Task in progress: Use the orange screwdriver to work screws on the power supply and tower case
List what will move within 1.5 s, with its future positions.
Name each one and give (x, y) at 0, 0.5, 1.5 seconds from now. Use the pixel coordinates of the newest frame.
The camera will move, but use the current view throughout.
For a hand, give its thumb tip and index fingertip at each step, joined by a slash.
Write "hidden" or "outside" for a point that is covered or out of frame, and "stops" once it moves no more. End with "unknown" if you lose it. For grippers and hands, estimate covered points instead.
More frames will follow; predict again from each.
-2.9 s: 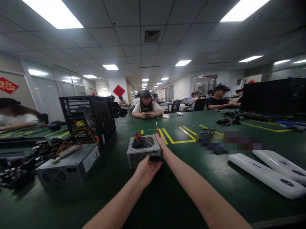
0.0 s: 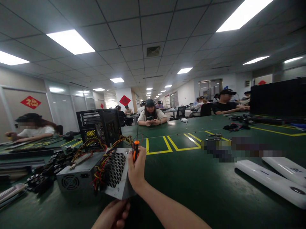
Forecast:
grey power supply with honeycomb grille: (118, 172) (117, 173) (104, 181)
orange and black screwdriver: (136, 148) (135, 147) (130, 153)
left hand: (129, 199)/(126, 202) (129, 198)/(131, 206) (118, 195)/(116, 203)
right hand: (132, 154)/(134, 149) (132, 154)/(134, 149) (128, 158)/(129, 159)

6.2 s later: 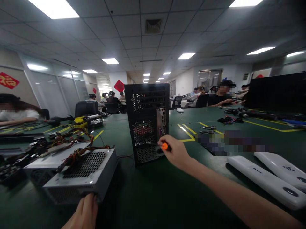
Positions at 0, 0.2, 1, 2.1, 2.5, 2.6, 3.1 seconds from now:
grey power supply with honeycomb grille: hidden (83, 176) (85, 167) (65, 134) (47, 144) (43, 150) (38, 151)
orange and black screwdriver: (164, 146) (135, 168) (114, 153) (97, 117) (93, 124) (90, 127) (97, 149)
right hand: (162, 147)/(159, 144) (134, 169)/(130, 162) (107, 142)/(110, 146) (77, 117)/(87, 116) (78, 122)/(79, 127) (75, 125)/(76, 130) (96, 151)/(99, 148)

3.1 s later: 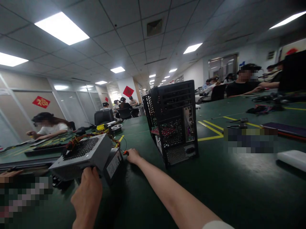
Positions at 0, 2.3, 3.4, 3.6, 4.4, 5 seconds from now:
grey power supply with honeycomb grille: (84, 158) (91, 153) stops
orange and black screwdriver: (125, 153) (145, 175) (182, 169) (183, 170) (187, 171) (212, 140)
left hand: (97, 168)/(95, 172) (101, 165)/(97, 166) (86, 215)/(78, 203) (84, 216)/(78, 203) (109, 215)/(108, 210) (172, 167)/(173, 167)
right hand: (125, 155)/(126, 152) (140, 178)/(144, 181) (182, 174)/(177, 172) (181, 174)/(177, 172) (187, 174)/(180, 171) (208, 144)/(202, 139)

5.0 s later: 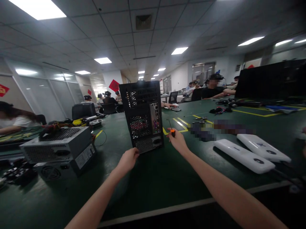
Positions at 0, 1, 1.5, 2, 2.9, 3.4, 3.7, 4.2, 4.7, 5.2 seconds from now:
orange and black screwdriver: (172, 132) (165, 138) (166, 138) (157, 146) (154, 165) (156, 167) (157, 166) (166, 160) (167, 158) (161, 160)
left hand: (136, 154)/(138, 155) (131, 152)/(132, 153) (141, 156)/(142, 157) (147, 153)/(149, 151) (140, 147)/(140, 145) (143, 150)/(144, 150) (146, 150)/(149, 149) (153, 148)/(155, 146) stops
right hand: (169, 135)/(166, 131) (162, 139)/(160, 140) (162, 140)/(161, 139) (155, 148)/(155, 148) (156, 172)/(152, 162) (161, 174)/(156, 161) (161, 173)/(157, 162) (168, 166)/(165, 155) (168, 165)/(166, 154) (164, 167)/(160, 156)

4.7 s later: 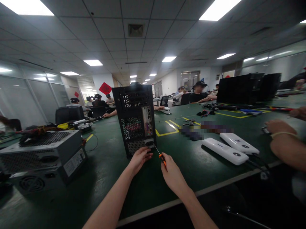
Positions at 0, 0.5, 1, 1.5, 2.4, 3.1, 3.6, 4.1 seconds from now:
orange and black screwdriver: (162, 157) (156, 159) stops
right hand: (163, 163)/(161, 153) (159, 165)/(155, 155) (158, 164)/(154, 154) (157, 165)/(154, 154) (159, 166)/(155, 156) (157, 165)/(154, 155) stops

